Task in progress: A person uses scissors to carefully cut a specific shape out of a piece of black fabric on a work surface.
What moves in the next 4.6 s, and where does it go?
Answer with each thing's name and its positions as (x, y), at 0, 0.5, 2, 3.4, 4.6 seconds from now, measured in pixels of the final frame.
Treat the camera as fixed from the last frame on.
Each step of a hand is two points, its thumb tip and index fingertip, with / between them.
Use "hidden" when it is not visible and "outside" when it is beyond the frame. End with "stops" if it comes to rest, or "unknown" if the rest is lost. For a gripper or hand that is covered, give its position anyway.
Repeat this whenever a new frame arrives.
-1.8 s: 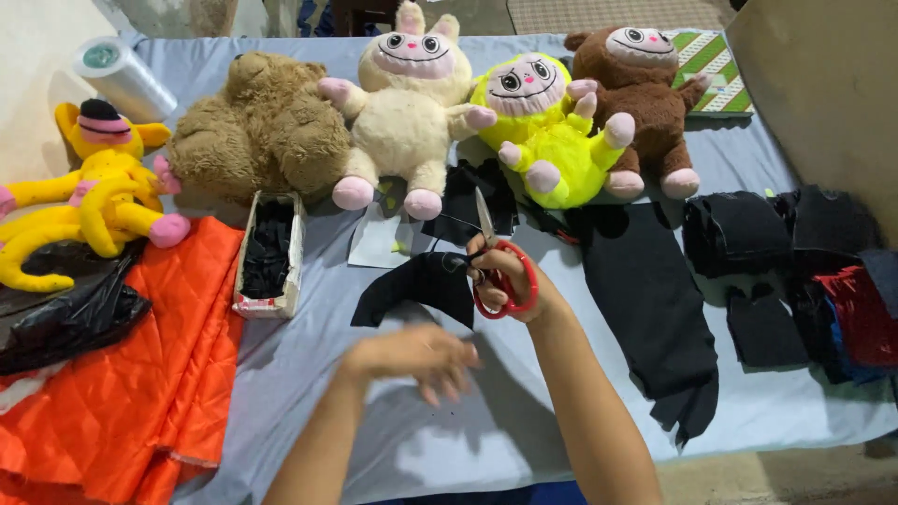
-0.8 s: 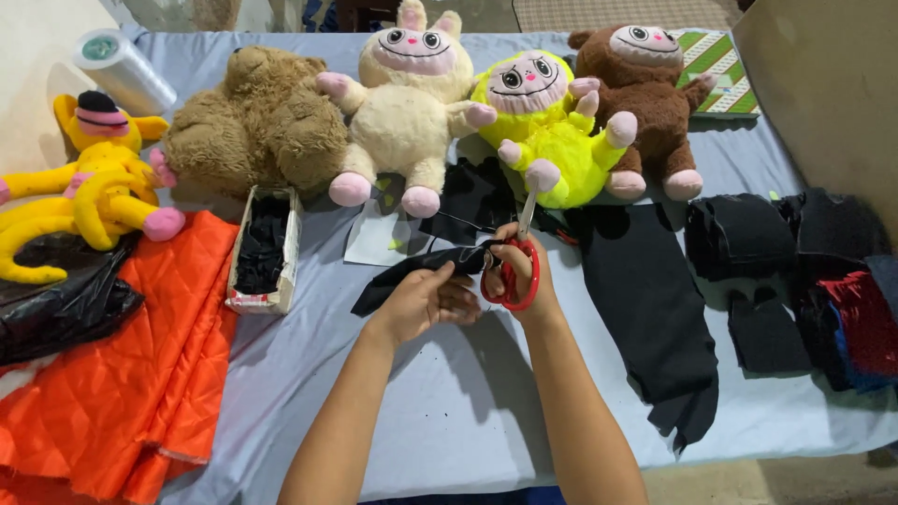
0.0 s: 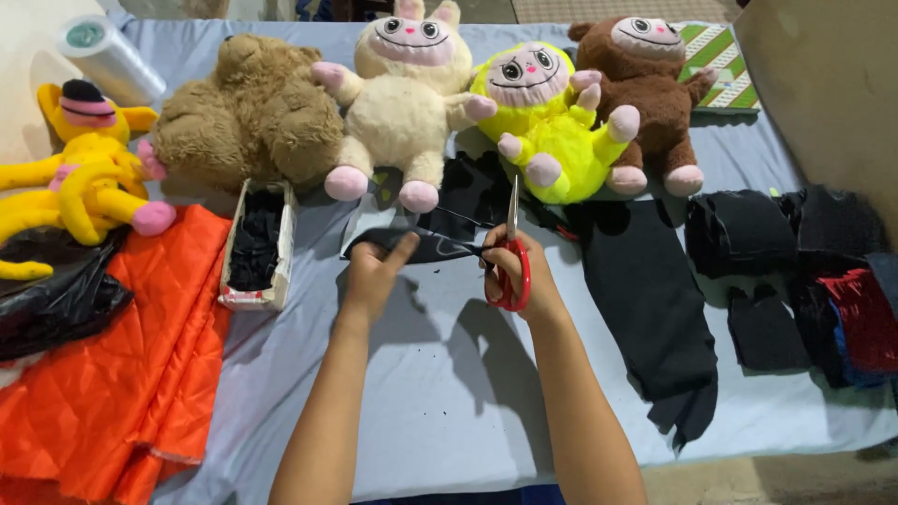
red-handled scissors: (512, 252) (503, 252) (457, 283) (456, 287) (453, 256)
small black fabric piece with traced outline: (418, 245) (410, 256) (387, 247) (384, 249) (361, 244)
left hand: (416, 232)/(415, 232) (419, 231)/(432, 229) (413, 263)/(407, 212) (404, 274)/(402, 217) (338, 228)/(350, 206)
right hand: (484, 254)/(485, 247) (478, 256)/(478, 248) (431, 277)/(434, 305) (440, 302)/(453, 315) (437, 263)/(438, 242)

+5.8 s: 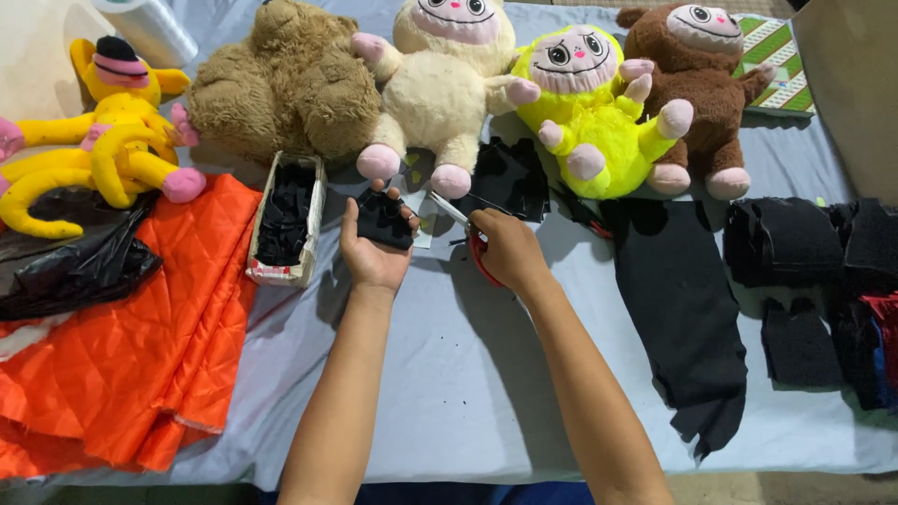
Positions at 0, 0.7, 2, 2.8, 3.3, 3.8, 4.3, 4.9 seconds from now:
red-handled scissors: (470, 231) (459, 248) (457, 216) (525, 242) (553, 239) (560, 256) (551, 249) (553, 241)
small black fabric piece with traced outline: (383, 220) (388, 223) (403, 229) (444, 227) (469, 232) (484, 255) (489, 278) (481, 271)
left hand: (351, 198)/(379, 183) (358, 202)/(387, 188) (423, 206)/(433, 205) (443, 209)/(437, 212) (440, 231)/(457, 225) (379, 204)/(366, 177) (487, 278)/(459, 279) (484, 268)/(464, 277)
right hand: (493, 251)/(474, 231) (481, 271)/(466, 249) (416, 199)/(425, 184) (493, 244)/(502, 231) (528, 234)/(533, 222) (546, 257)/(541, 235) (536, 263)/(530, 243) (528, 250)/(528, 229)

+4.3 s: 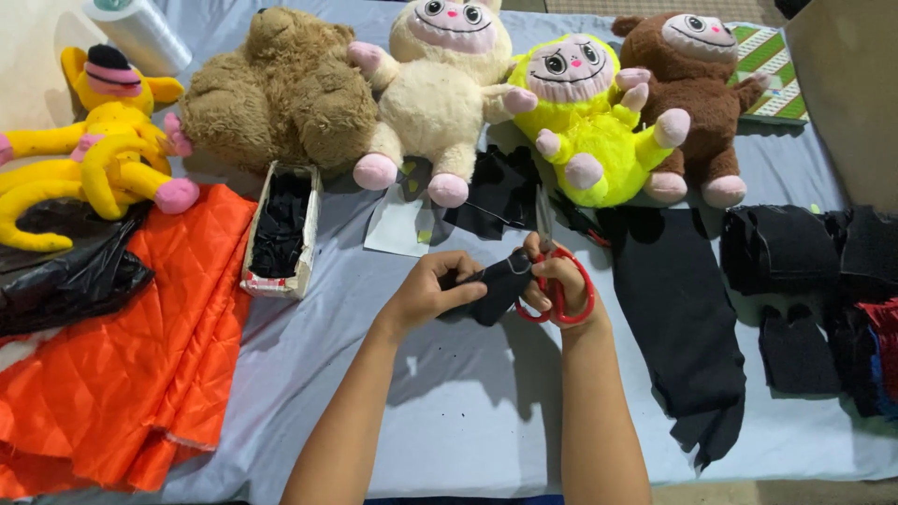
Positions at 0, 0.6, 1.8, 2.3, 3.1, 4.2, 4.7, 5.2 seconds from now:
red-handled scissors: (550, 260) (552, 252) (514, 239) (524, 244) (496, 283) (490, 283) stops
small black fabric piece with traced outline: (488, 289) (480, 281) (456, 266) (455, 263) (429, 242) stops
left hand: (486, 290)/(458, 291) (483, 279)/(463, 288) (455, 240)/(457, 216) (463, 240)/(467, 220) (444, 254)/(437, 189) stops
right hand: (535, 274)/(529, 254) (527, 260)/(527, 240) (517, 257)/(515, 216) (527, 244)/(513, 212) (493, 297)/(469, 260) (482, 299)/(467, 278) (482, 299)/(467, 275) (478, 297)/(462, 270)

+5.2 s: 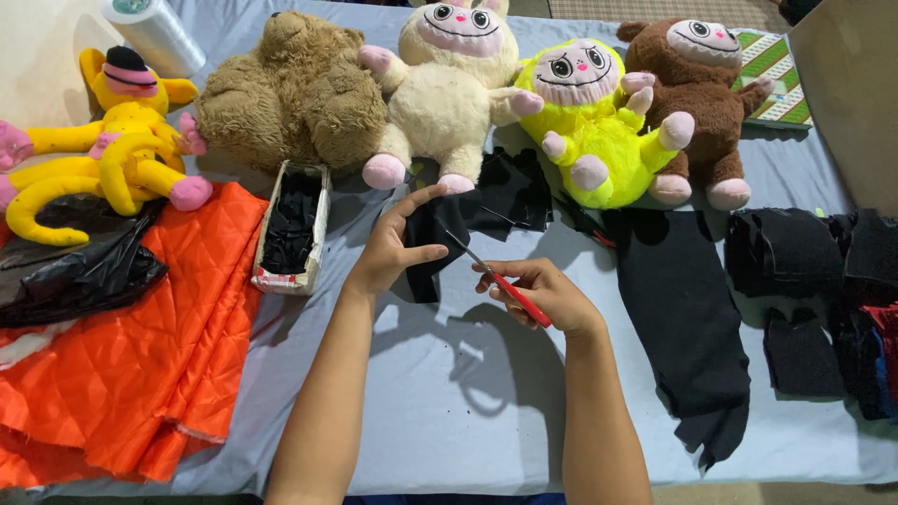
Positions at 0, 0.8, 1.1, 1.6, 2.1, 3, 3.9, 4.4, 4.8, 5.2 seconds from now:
red-handled scissors: (495, 278) (499, 278) (503, 270) (490, 278) (485, 275) (485, 275) (518, 251) (541, 248) (543, 239) (514, 235)
small black fabric piece with traced outline: (434, 240) (424, 232) (428, 231) (440, 249) (439, 249) (437, 248) (438, 241) (474, 266) (478, 279) (460, 264)
left hand: (449, 252)/(441, 182) (438, 249)/(424, 182) (443, 249)/(428, 176) (464, 270)/(457, 194) (464, 270)/(457, 194) (462, 271)/(454, 192) (457, 267)/(439, 178) (478, 251)/(478, 217) (475, 251)/(501, 240) (467, 245)/(463, 206)
right hand: (485, 293)/(469, 266) (492, 290)/(474, 267) (502, 278)/(474, 257) (484, 286)/(463, 287) (472, 282)/(459, 273) (467, 285)/(455, 269) (516, 240)/(485, 234) (515, 246)/(508, 244) (514, 234)/(520, 228) (504, 248)/(518, 216)

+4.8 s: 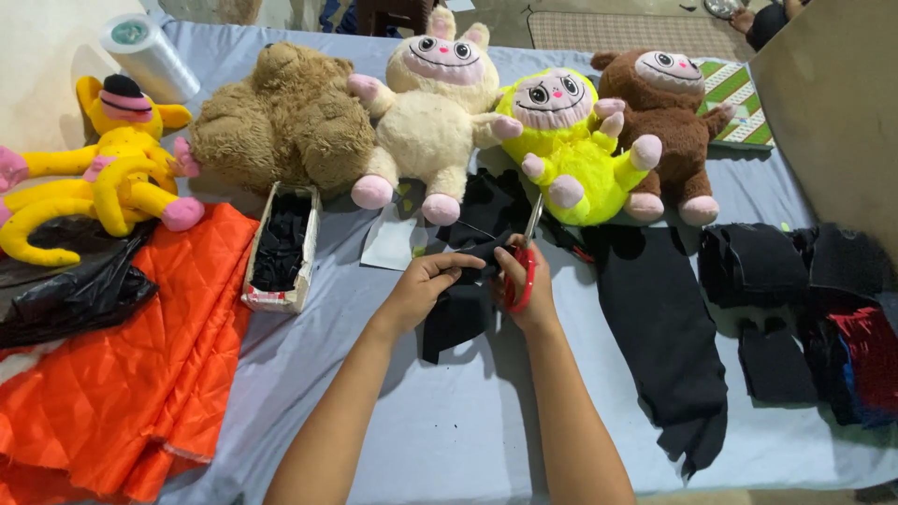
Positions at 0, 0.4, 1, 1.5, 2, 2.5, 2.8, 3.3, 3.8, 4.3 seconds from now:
red-handled scissors: (525, 255) (497, 252) (491, 292) (489, 294) (475, 296) (474, 297) (473, 297) (473, 297) (474, 297) (482, 297)
small black fabric piece with traced outline: (463, 295) (446, 281) (431, 283) (430, 281) (436, 285) (436, 286) (435, 286) (435, 286) (436, 290) (428, 278)
left hand: (460, 267)/(484, 256) (452, 262)/(448, 224) (431, 259)/(434, 218) (432, 263)/(432, 212) (444, 281)/(447, 222) (445, 285)/(448, 222) (443, 285)/(445, 219) (444, 288)/(446, 221) (441, 292)/(447, 225) (434, 283)/(427, 207)
right hand: (497, 251)/(503, 245) (488, 265)/(501, 233) (488, 308)/(474, 278) (482, 312)/(469, 282) (465, 307)/(452, 282) (464, 307)/(451, 285) (463, 306)/(452, 283) (463, 308)/(452, 286) (463, 311)/(452, 291) (477, 313)/(463, 296)

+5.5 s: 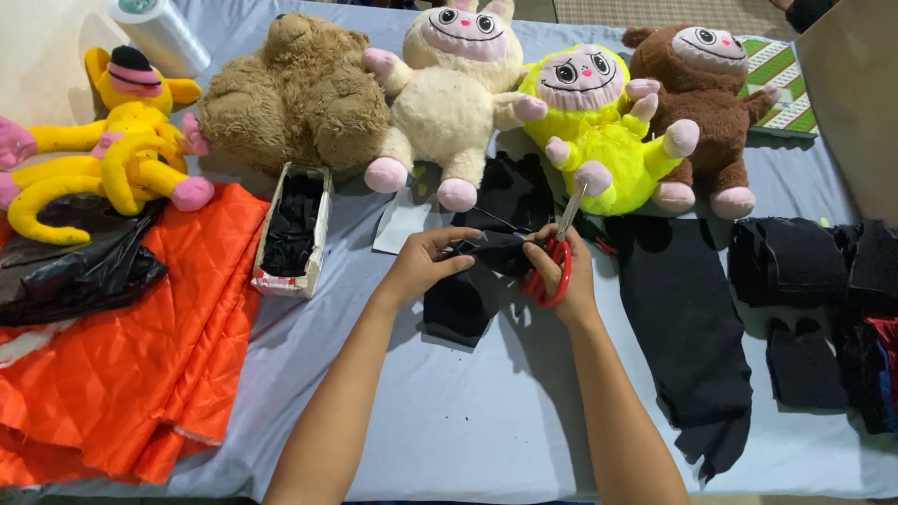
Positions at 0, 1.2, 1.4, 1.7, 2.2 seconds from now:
red-handled scissors: (558, 245) (510, 307) (499, 297) stops
small black fabric piece with traced outline: (474, 281) (450, 285) (452, 283) (455, 285) (459, 286)
left hand: (475, 260)/(481, 230) (446, 269)/(461, 220) (452, 275)/(466, 231) (459, 281)/(473, 234) (468, 284)/(483, 232)
right hand: (526, 243)/(539, 235) (486, 310)/(478, 295) stops

